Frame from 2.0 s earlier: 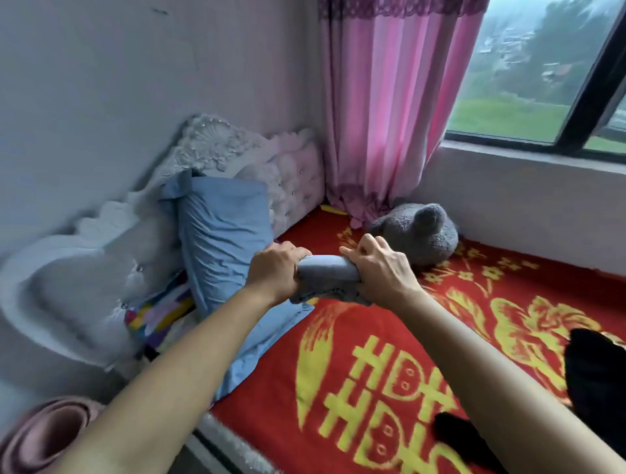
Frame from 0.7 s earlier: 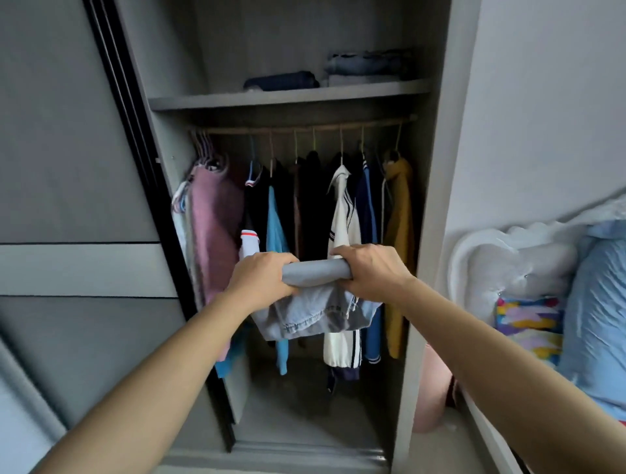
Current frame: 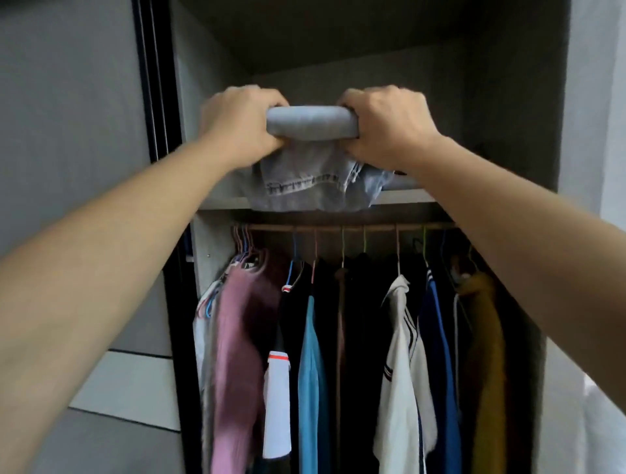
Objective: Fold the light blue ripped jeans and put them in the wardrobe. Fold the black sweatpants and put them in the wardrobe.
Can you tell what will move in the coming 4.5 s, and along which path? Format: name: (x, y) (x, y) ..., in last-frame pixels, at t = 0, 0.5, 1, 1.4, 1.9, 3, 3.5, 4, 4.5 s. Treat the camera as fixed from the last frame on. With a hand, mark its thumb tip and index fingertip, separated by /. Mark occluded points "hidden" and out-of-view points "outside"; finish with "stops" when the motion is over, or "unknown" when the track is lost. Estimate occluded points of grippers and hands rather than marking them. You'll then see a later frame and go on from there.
light blue ripped jeans: (313, 161) (301, 144) (314, 132) (320, 170) (319, 169) (291, 182) hidden hidden hidden
left hand: (288, 137)/(290, 111) (286, 119)/(284, 103) (300, 136)/(301, 119) (313, 161)/(314, 170) (311, 148)/(311, 152) (359, 207)/(350, 180) outside unknown
right hand: (347, 140)/(342, 113) (323, 119)/(323, 99) (337, 131)/(335, 112) (333, 157)/(341, 167) (338, 159)/(348, 162) (455, 239)/(470, 202) unknown

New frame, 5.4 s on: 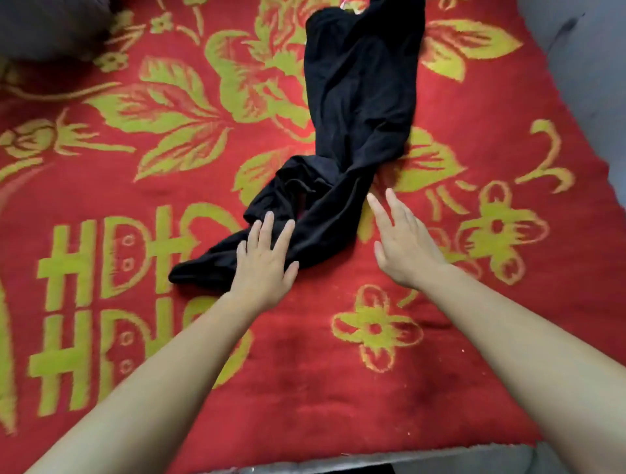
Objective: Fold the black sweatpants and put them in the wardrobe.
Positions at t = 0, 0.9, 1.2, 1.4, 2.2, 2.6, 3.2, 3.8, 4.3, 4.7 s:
black sweatpants: (344, 156) (349, 244) (356, 282) (359, 269) (343, 304) (336, 318) (300, 351) hidden hidden hidden
left hand: (296, 261)/(287, 220) (269, 269)/(272, 251) (323, 239)/(321, 204) (333, 240)/(331, 214) (322, 246)/(306, 233) (294, 285)/(301, 270) (128, 246)/(158, 193) unknown
right hand: (379, 242)/(375, 193) (336, 333)/(361, 335) (326, 398)/(359, 395) (350, 283)/(370, 298) (369, 265)/(412, 242) (376, 314)/(400, 294) (405, 344)/(428, 254) unknown

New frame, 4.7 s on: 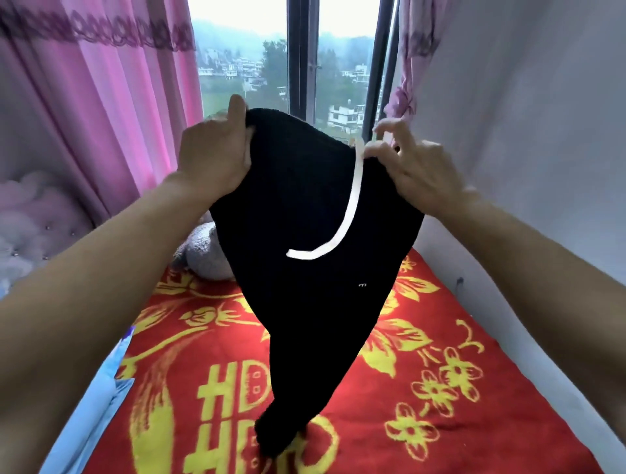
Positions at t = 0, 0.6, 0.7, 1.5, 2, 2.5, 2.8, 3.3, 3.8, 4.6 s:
black sweatpants: (313, 269) (304, 290) (309, 295) (333, 332) (347, 421) (336, 360) (337, 224) (340, 277) (325, 370) (329, 415)
left hand: (247, 125)/(233, 110) (242, 163)/(266, 134) (240, 173)/(262, 147) (296, 261)/(293, 238) (300, 450)/(300, 452) (295, 319)/(293, 318) (281, 152)/(279, 145) (290, 279)/(293, 268) (284, 454)/(292, 442) outside/(294, 468)
right hand: (389, 155)/(373, 146) (382, 218)/(383, 210) (393, 201)/(383, 189) (414, 252)/(411, 241) (417, 433)/(404, 429) (390, 299)/(376, 300) (398, 158)/(390, 144) (392, 277)/(381, 262) (393, 442)/(378, 429) outside

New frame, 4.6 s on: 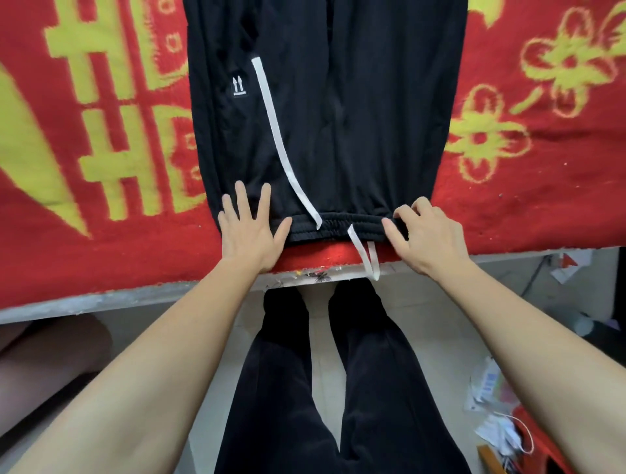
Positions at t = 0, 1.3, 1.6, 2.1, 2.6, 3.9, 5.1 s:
black sweatpants: (328, 108) (329, 116) (325, 83) (248, 100) (240, 78) (270, 102) (282, 27)
left hand: (286, 218)/(262, 185) (423, 217)/(409, 213) (397, 209)/(384, 206) (222, 212)/(228, 203) (207, 194)/(201, 199) (220, 81)/(204, 87) outside
right hand: (387, 223)/(401, 221) (453, 81)/(449, 84) (443, 37)/(430, 29) (183, 35)/(195, 5) (270, 97)/(289, 81) (317, 58)/(331, 69) unknown

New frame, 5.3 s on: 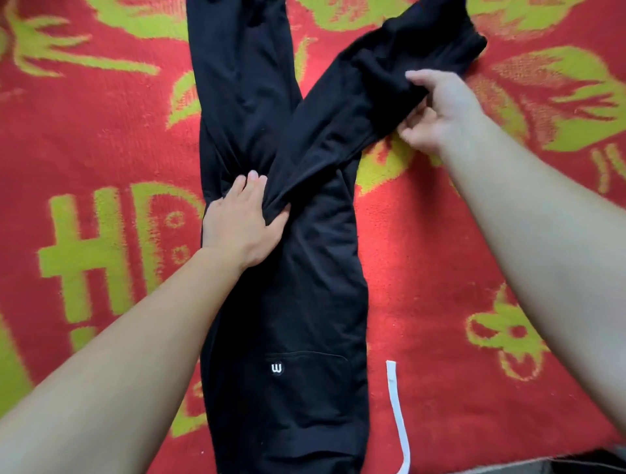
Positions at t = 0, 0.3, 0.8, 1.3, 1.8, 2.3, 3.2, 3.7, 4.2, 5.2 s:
black sweatpants: (298, 230) (294, 233) (282, 214) (284, 196) (280, 181) (276, 164) (283, 221) (284, 289) (282, 335) outside
left hand: (287, 204)/(262, 175) (293, 190)/(266, 171) (212, 154)/(231, 168) (204, 85)/(178, 63) (213, 95)/(183, 70) (214, 96)/(183, 70) (182, 123)/(182, 126) (223, 379)/(198, 352) outside outside
right hand: (378, 100)/(385, 102) (425, 42)/(427, 41) (309, 41)/(349, 22) (369, 9)/(386, 24) unknown

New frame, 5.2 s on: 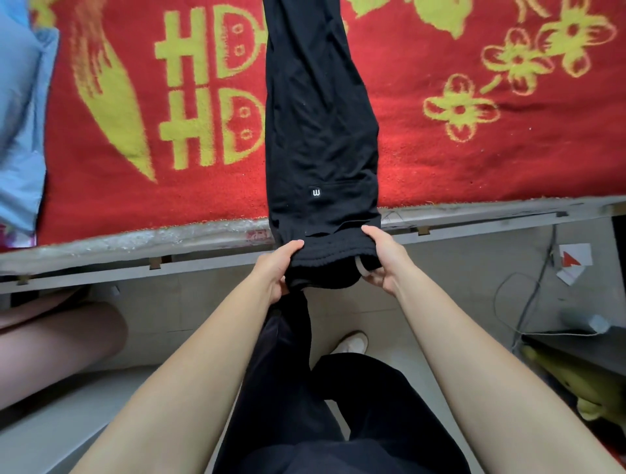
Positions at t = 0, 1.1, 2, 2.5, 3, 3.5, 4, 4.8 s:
black sweatpants: (321, 132) (314, 101) (313, 90) (314, 94) (315, 110) (304, 34) (308, 39) (310, 119)
left hand: (307, 242)/(303, 252) (298, 126)/(304, 102) (299, 129)/(282, 105) (297, 143)/(266, 154) (294, 165)/(291, 183) (237, 18)/(246, 37) (285, 67)/(280, 94) (274, 178)/(278, 177)
right hand: (359, 228)/(359, 239) (358, 131)/(369, 145) (344, 98)/(349, 99) (339, 146)/(379, 139) (350, 164)/(356, 183) outside/(351, 26) (333, 65)/(343, 89) (337, 162)/(344, 172)

